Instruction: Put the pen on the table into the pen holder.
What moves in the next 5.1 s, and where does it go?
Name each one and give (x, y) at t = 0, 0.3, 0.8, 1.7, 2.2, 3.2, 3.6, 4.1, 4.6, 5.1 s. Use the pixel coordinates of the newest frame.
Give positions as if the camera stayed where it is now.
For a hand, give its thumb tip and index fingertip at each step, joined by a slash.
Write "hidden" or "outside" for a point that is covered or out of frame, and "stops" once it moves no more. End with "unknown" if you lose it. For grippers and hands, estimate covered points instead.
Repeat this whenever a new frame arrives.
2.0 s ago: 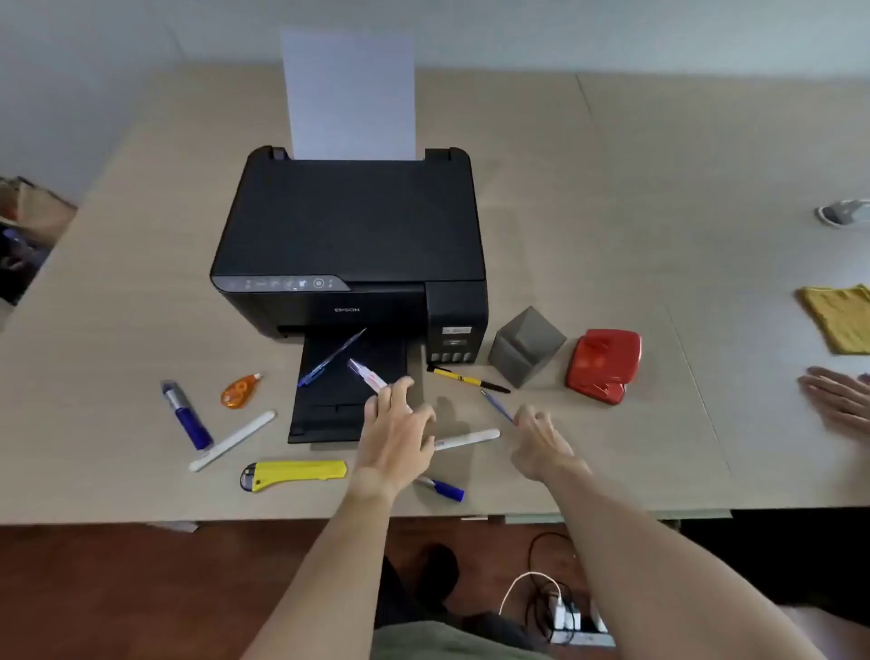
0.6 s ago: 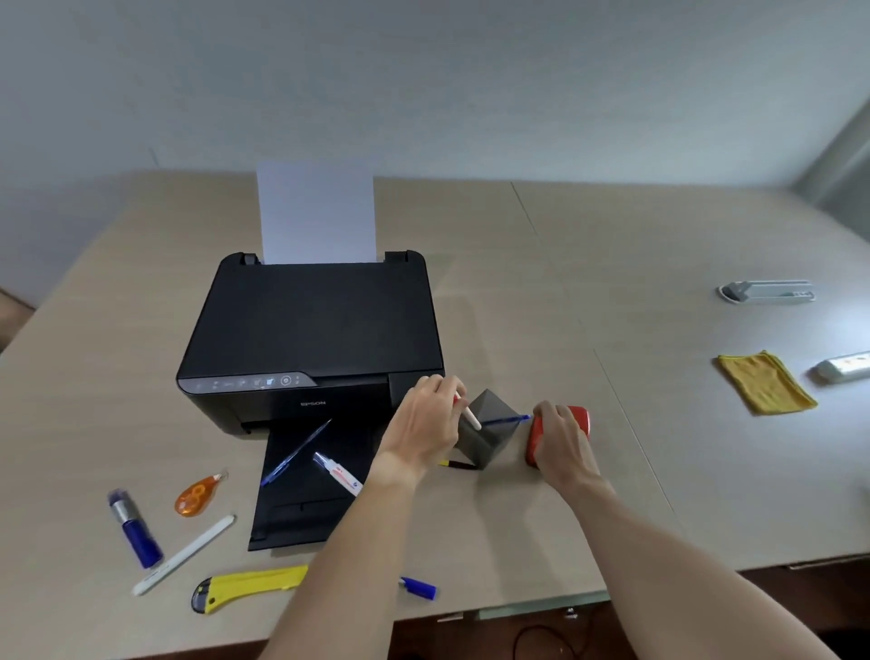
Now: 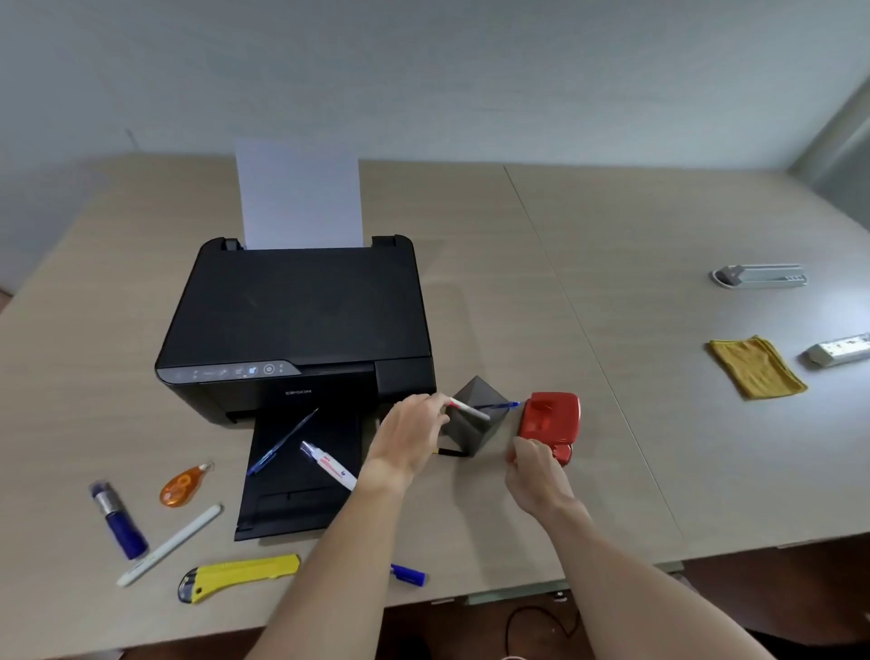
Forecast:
yellow and black pen: (453, 453) (453, 453) (409, 460) (499, 407) (479, 390) stops
white correction fluid pen: (332, 467) (332, 467) (327, 472) (386, 438) (454, 374) (493, 401) stops
white marker with blue cap: (404, 573) (404, 573) (404, 573) (404, 573) (404, 573) (380, 573) (375, 576) (445, 506) (503, 409) (503, 410)
yellow utility knife: (239, 574) (239, 574) (239, 574) (239, 574) (239, 574) (239, 574) (257, 570) (332, 550) (413, 471) (443, 399)
left hand: (442, 411)/(447, 406) (358, 450)/(366, 443) (326, 516)/(337, 478) (374, 451)/(384, 415) (450, 367)/(461, 358) (315, 505)/(319, 507) (242, 614)/(231, 568) (314, 568)/(305, 551) (398, 482)/(407, 467) (436, 389)/(439, 372)
right hand: (522, 470)/(510, 469) (478, 482)/(467, 464) (460, 484)/(452, 467) (538, 416)/(521, 398) (546, 443)/(538, 441) (402, 595)/(427, 574) (409, 582)/(413, 576) (489, 516)/(481, 517) (547, 429)/(536, 412) (533, 431)/(530, 411)

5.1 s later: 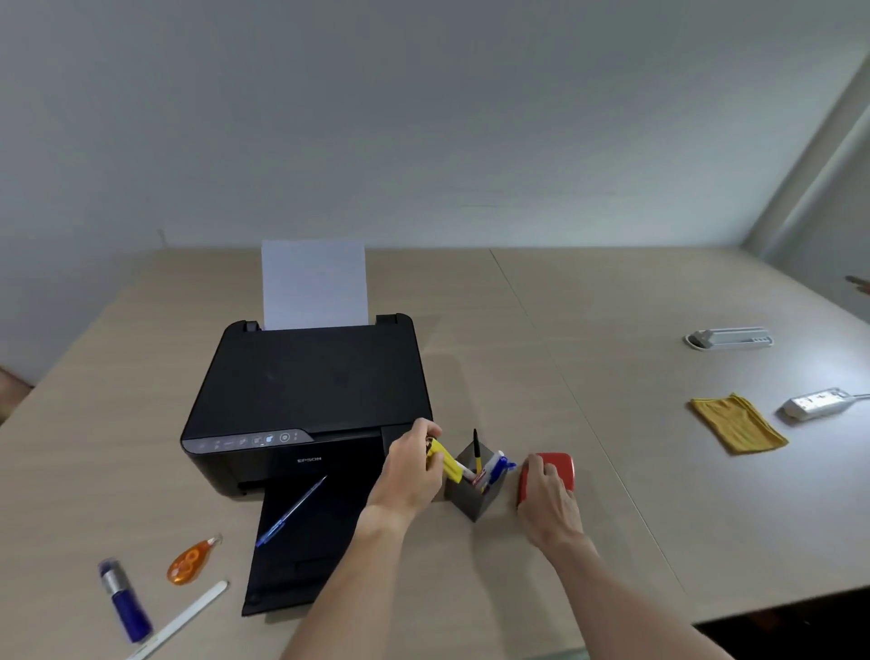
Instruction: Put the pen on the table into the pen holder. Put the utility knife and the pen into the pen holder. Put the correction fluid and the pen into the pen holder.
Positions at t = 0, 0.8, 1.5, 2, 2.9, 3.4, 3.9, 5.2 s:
yellow utility knife: (444, 460) (487, 469) stops
translucent blue ballpoint pen: (291, 510) (291, 510) (283, 514) (313, 516) (430, 474) (509, 443) (505, 452) hidden
white highlighter with yellow-green end: (179, 621) (179, 621) (185, 614) (180, 619) (321, 498) (427, 456) (468, 452) (477, 463)
thick blue and silver marker: (125, 600) (125, 600) (125, 600) (125, 600) (125, 600) (125, 600) (125, 600) (104, 603)
left hand: (438, 449)/(440, 433) (398, 489)/(404, 497) (180, 648)/(185, 642) (188, 655)/(184, 650) (317, 473)/(323, 489) (432, 429)/(432, 425) (471, 435)/(474, 442) (146, 639)/(143, 621)
right hand: (529, 487)/(526, 468) (457, 506)/(463, 525) (300, 532)/(274, 512) (322, 520)/(322, 518) (427, 474)/(433, 473) (506, 449)/(504, 448) (536, 473)/(536, 486) (215, 583)/(178, 556)

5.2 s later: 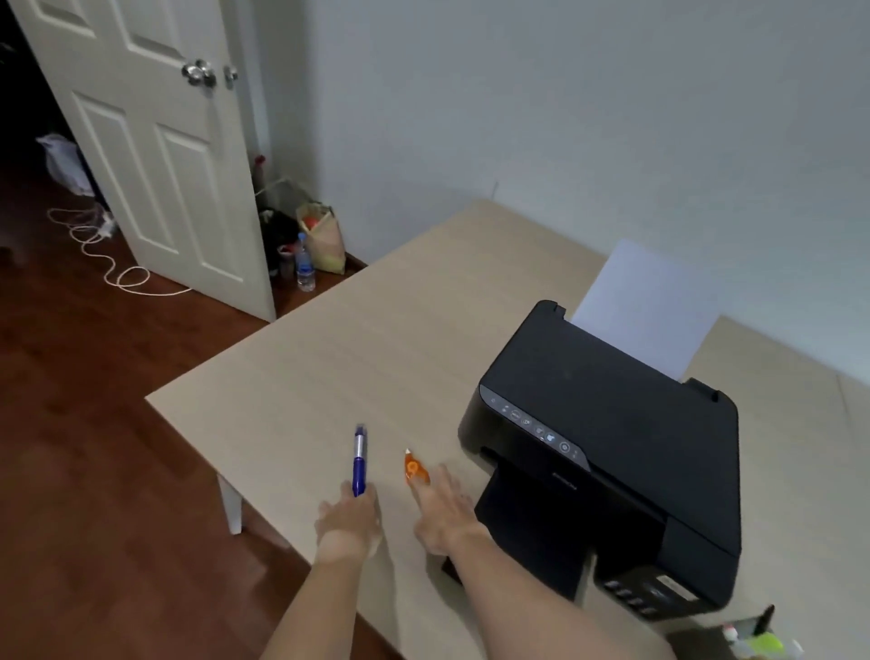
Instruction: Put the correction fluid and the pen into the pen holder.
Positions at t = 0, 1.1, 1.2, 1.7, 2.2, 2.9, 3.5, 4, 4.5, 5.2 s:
white highlighter with yellow-green end: (765, 645) (765, 645) (765, 645) (765, 645) (765, 645) (765, 645) (765, 645) outside (769, 593) hidden
thick blue and silver marker: (359, 460) (384, 461) (400, 450) (566, 526) (791, 631) (852, 641) hidden hidden hidden hidden
orange correction tape: (415, 469) (432, 441) (444, 448) (604, 563) outside outside hidden hidden (765, 614) hidden
gray pen holder: (720, 645) (720, 645) (720, 645) (720, 645) (720, 645) (720, 645) outside outside (719, 609) (714, 514)
red hole punch: outside outside outside outside outside outside outside outside outside (751, 562)
left hand: (367, 511)/(367, 493) (376, 464)/(373, 474) (392, 454)/(387, 457) (553, 474)/(546, 488) (790, 587)/(771, 601) (850, 641)/(833, 638) outside/(814, 650) (741, 657)/(781, 633) (751, 609)/(759, 555) (734, 505)/(746, 470)
right hand: (435, 519)/(418, 470) (422, 492)/(435, 463) (431, 488)/(443, 469) (608, 569)/(623, 567) outside outside outside outside outside (803, 552)/(798, 550)

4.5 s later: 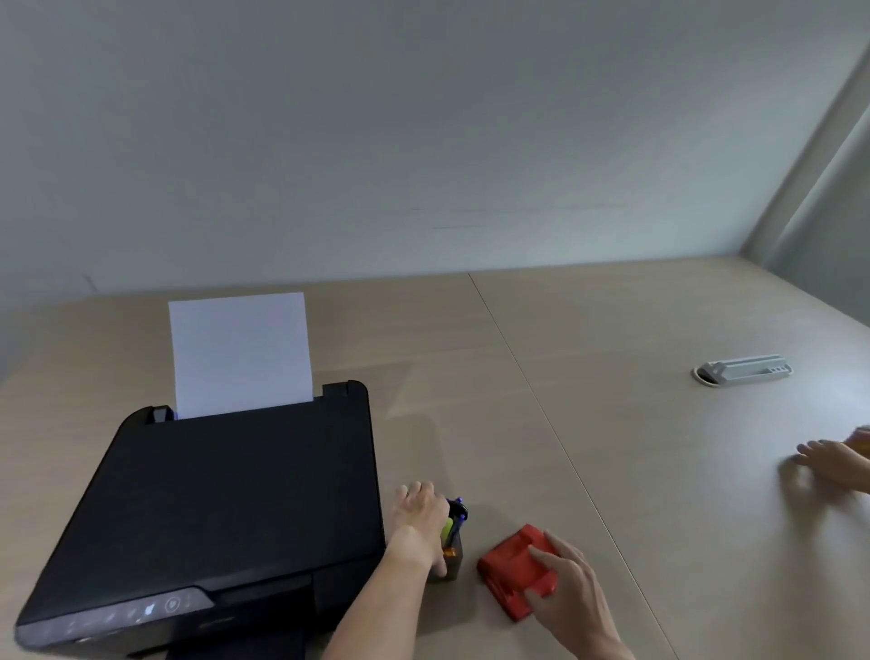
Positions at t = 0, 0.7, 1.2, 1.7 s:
gray pen holder: (447, 555) (420, 467) (415, 453) (416, 451)
red hole punch: (519, 570) (466, 477) (451, 455) (447, 452)
left hand: (439, 559)/(430, 501) (407, 467)/(405, 427) (399, 436)/(399, 409) (399, 433)/(398, 405)
right hand: (533, 609)/(527, 569) (465, 459)/(469, 454) (447, 432)/(456, 431) (441, 430)/(451, 433)

